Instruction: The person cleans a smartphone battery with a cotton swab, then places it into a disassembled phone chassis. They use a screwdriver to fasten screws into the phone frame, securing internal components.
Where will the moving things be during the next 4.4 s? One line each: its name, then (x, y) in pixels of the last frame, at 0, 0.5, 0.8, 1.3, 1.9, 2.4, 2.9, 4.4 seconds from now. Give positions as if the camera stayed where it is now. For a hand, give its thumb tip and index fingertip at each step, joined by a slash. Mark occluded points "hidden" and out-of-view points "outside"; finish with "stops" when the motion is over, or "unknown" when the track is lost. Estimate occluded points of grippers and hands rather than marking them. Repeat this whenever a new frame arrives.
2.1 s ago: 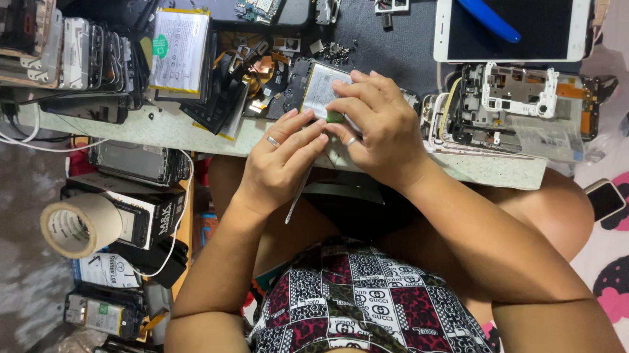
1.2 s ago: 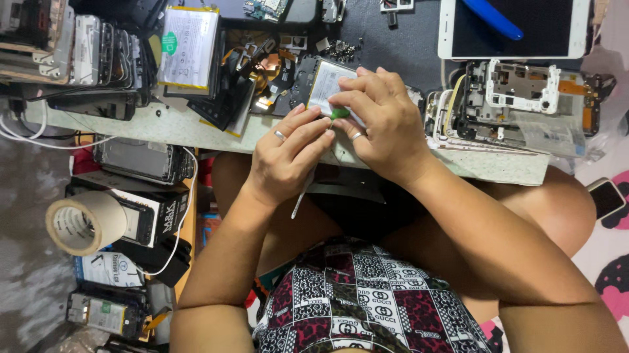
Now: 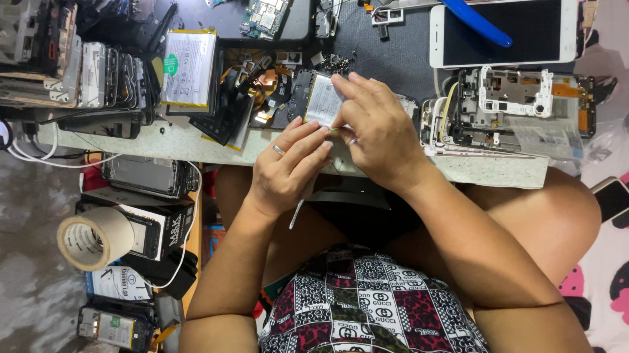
thin metal pry tool: (309, 183) (306, 183) (305, 182) (302, 182) (275, 175) (276, 152) (301, 119) (292, 122)
left hand: (329, 154)/(327, 143) (325, 155)/(328, 144) (325, 154)/(326, 146) (324, 153)/(326, 146) (308, 153)/(304, 151) (304, 145)/(301, 138) (314, 128)/(310, 120) (312, 131)/(310, 123)
right hand: (338, 129)/(342, 121) (339, 128)/(343, 120) (337, 127)/(344, 121) (337, 127)/(344, 121) (341, 123)/(343, 114) (340, 124)/(340, 108) (337, 123)/(341, 117) (339, 122)/(341, 110)

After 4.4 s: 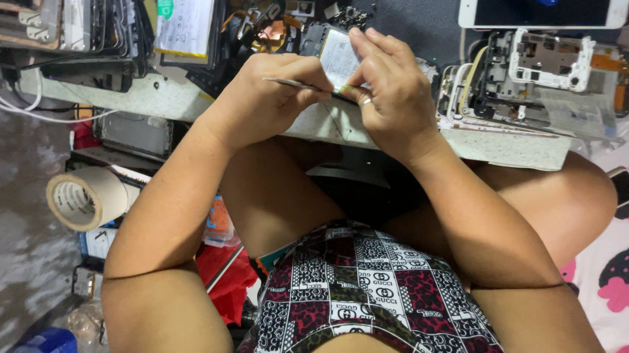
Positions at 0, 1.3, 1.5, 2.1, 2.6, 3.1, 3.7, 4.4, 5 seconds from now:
thin metal pry tool: (300, 85) (326, 152) (327, 150) (326, 153) (309, 143) (331, 153) (325, 149) (315, 149) (312, 144)
left hand: (322, 97)/(321, 87) (344, 157)/(336, 139) (343, 162)/(335, 139) (342, 158)/(336, 143) (325, 144)/(322, 127) (347, 152)/(340, 137) (338, 153)/(334, 141) (322, 145)/(324, 137) (313, 143)/(324, 129)
right hand: (350, 89)/(354, 75) (349, 96)/(352, 81) (353, 94)/(355, 58) (350, 95)/(357, 86) (348, 94)/(355, 83) (351, 95)/(352, 59) (349, 94)/(347, 64) (352, 95)/(351, 54) (351, 95)/(358, 86)

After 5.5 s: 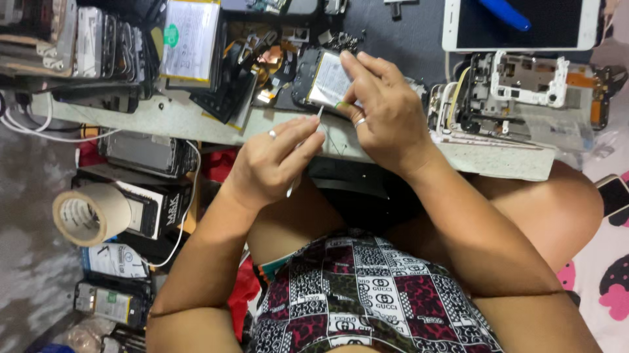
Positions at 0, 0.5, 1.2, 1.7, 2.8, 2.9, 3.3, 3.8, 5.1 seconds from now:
thin metal pry tool: (306, 150) (310, 161) (303, 155) (300, 139) (326, 164) (328, 164) (323, 159) (314, 161) (310, 151)
left hand: (308, 150)/(317, 132) (320, 160)/(323, 149) (315, 156)/(318, 146) (307, 141)/(321, 135) (331, 166)/(337, 157) (334, 164)/(339, 156) (320, 169)/(331, 156) (320, 159)/(335, 149) (316, 151)/(332, 143)
right hand: (343, 104)/(344, 56) (343, 104)/(342, 57) (342, 112)/(343, 98) stops

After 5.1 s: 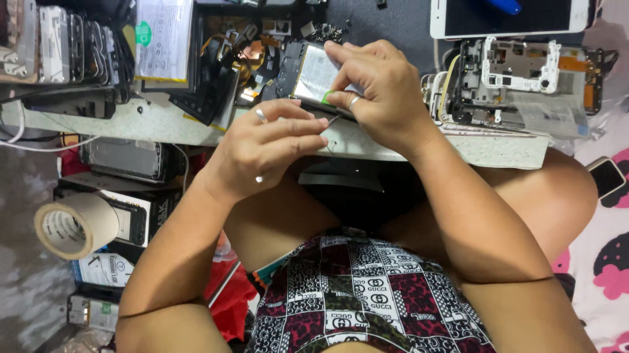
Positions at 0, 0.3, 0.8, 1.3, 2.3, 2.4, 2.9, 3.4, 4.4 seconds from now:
silver phone battery with yellow edges and green pull tab: (328, 79) (327, 80) (331, 80) (326, 78) (329, 77) (329, 79) (331, 77) (331, 75) (367, 27)
thin metal pry tool: (299, 148) (311, 162) (337, 160) (289, 145) (297, 149) (297, 149) (298, 145) (294, 144) (303, 117)
left hand: (306, 148)/(321, 139) (314, 166)/(331, 150) (336, 165)/(352, 150) (292, 149)/(304, 136) (305, 141)/(313, 124) (308, 140)/(311, 125) (305, 133)/(310, 116) (304, 136)/(311, 120) (299, 137)/(303, 126)
right hand: (329, 98)/(335, 88) (329, 99)/(336, 89) (332, 98)/(340, 88) (330, 98)/(336, 86) (334, 96)/(340, 87) (334, 96)/(341, 88) (330, 117)/(329, 50) (336, 101)/(325, 53) (398, 50)/(378, 36)

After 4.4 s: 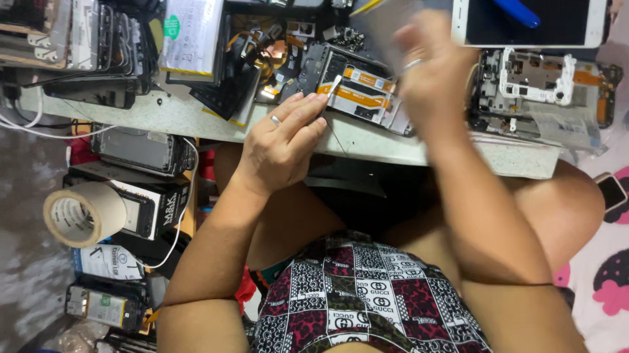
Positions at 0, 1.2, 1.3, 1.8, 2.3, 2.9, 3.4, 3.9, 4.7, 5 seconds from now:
silver phone battery with yellow edges and green pull tab: (388, 29) (458, 44) (453, 46) outside outside (436, 19) (439, 18) (434, 44) (439, 46) (434, 5)
thin metal pry tool: (320, 113) hidden hidden outside outside outside outside outside outside outside
left hand: (316, 132)/(320, 121) (416, 20)/(408, 9) (445, 27)/(414, 33) outside outside (422, 9)/(414, 8) outside (412, 0)/(403, 23) (429, 12)/(411, 28) outside/(394, 2)
right hand: (417, 54)/(399, 38) (456, 48)/(466, 25) (457, 59)/(471, 25) (615, 69)/outside (609, 55)/outside (446, 27)/(447, 13) (442, 11)/(473, 33) (440, 16)/(461, 35) (442, 8)/(456, 18) (435, 26)/(441, 20)

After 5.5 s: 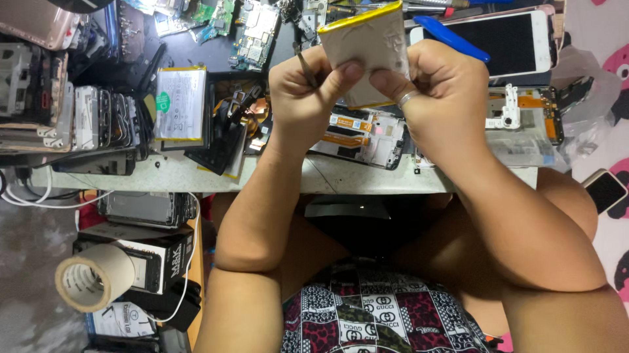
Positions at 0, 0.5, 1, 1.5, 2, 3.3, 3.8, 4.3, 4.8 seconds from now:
silver phone battery with yellow edges and green pull tab: (367, 57) (385, 46) (395, 43) (387, 80) (376, 60) (378, 92) (376, 100) (385, 76) (381, 60)
thin metal pry tool: (306, 67) (324, 52) (323, 57) (317, 57) (306, 51) (299, 57) (294, 63) (310, 70) (307, 64)
left hand: (355, 70)/(357, 67) (370, 72)/(352, 89) (367, 90)/(365, 82) (363, 90)/(370, 66) (356, 66)/(347, 80) (349, 68)/(349, 70) (345, 76)/(340, 85) (356, 80)/(350, 88) (350, 66)/(351, 83)
right hand: (373, 74)/(393, 86) (384, 57)/(395, 71) (384, 61)/(397, 63) (405, 85)/(404, 74) (416, 51)/(433, 20) (386, 72)/(397, 85) (379, 84)/(381, 72) (400, 66)/(403, 56) (374, 74)/(377, 49)

